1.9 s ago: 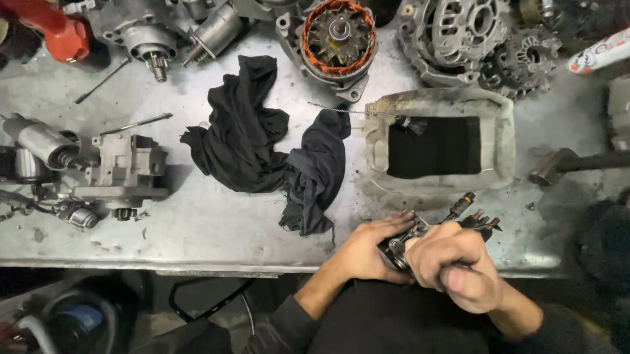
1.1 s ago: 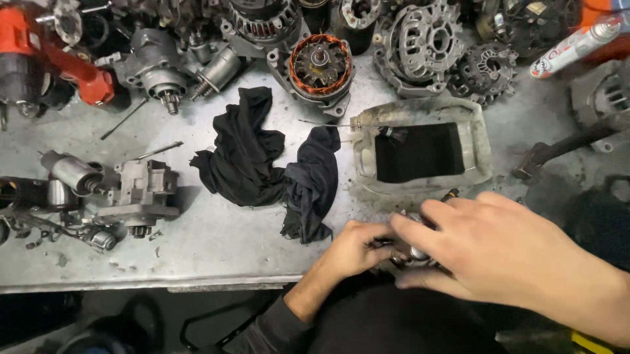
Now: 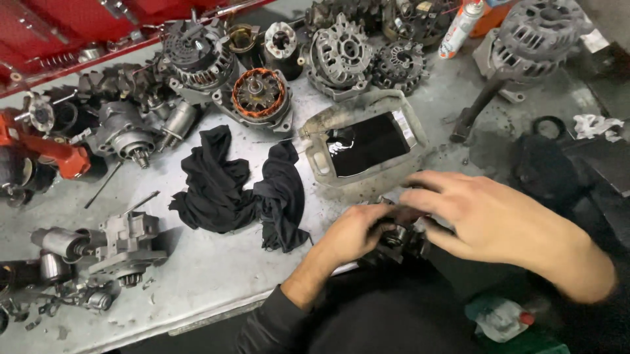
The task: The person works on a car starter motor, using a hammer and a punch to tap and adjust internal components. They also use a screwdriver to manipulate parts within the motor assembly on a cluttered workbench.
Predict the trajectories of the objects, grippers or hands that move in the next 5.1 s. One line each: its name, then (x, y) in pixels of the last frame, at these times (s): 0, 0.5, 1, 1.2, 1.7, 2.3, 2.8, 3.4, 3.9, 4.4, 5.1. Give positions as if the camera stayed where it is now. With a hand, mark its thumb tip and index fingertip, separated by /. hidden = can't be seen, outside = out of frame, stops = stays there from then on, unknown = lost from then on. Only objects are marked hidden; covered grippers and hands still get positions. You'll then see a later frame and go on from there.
starter motor with solenoid and cable: (398, 238) (404, 236) (405, 233) (403, 231) (401, 236) (404, 235) (397, 239) (398, 235) (402, 236) (400, 227) (414, 230)
brown-handled screwdriver: (398, 214) (419, 211) (425, 209) (426, 214) (412, 211) (429, 201) (426, 211) (432, 216) (456, 212) (498, 104) (505, 220)
left hand: (385, 231)/(394, 213) (393, 229)/(401, 210) (394, 227)/(404, 209) (399, 233)/(403, 213) (395, 235)/(400, 217) (398, 229)/(401, 208) (389, 235)/(389, 220) (394, 237)/(394, 217) (380, 239)/(383, 222) (376, 232)/(378, 221) (384, 236)/(387, 220)
right hand: (423, 226)/(404, 195) (434, 219)/(429, 188) (446, 224)/(433, 202) (438, 227)/(434, 186) (424, 227)/(418, 195) (418, 214)/(433, 174) (397, 217)/(413, 190) (397, 214)/(408, 199) (428, 213)/(442, 189) (507, 117)/(515, 80) (490, 214)/(493, 203)

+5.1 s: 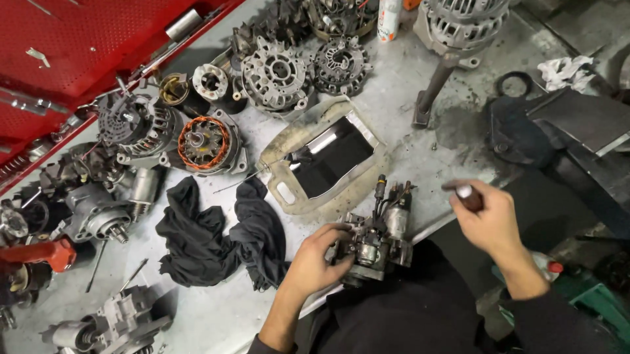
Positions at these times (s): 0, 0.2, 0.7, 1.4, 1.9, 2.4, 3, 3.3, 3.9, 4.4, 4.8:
starter motor with solenoid and cable: (377, 242) (377, 243) (371, 248) (370, 248) (361, 248) (372, 251) (379, 235) (399, 220) (388, 226) (394, 254) (407, 263)
brown-handled screwdriver: (470, 199) (468, 223) (409, 250) (412, 255) (375, 260) (419, 226) (398, 247) (455, 217) (503, 167) (528, 294) (528, 339)
left hand: (349, 258)/(348, 240) (345, 258)/(347, 241) (348, 263)/(349, 244) (346, 259)/(346, 246) (326, 249)/(329, 235) (314, 239)/(319, 242) (352, 234)/(355, 226) (409, 225)/(420, 208) (383, 220)/(378, 208) (375, 259)/(372, 250) (389, 275)/(385, 266)
right hand: (453, 196)/(453, 184) (450, 221)/(449, 215) (394, 254)/(397, 239) (395, 261)/(399, 249) (363, 271)/(373, 228) (397, 246)/(401, 212) (386, 265)/(386, 225) (433, 219)/(427, 217) (479, 166)/(479, 170) (508, 264)/(513, 276) (514, 298)/(521, 310)

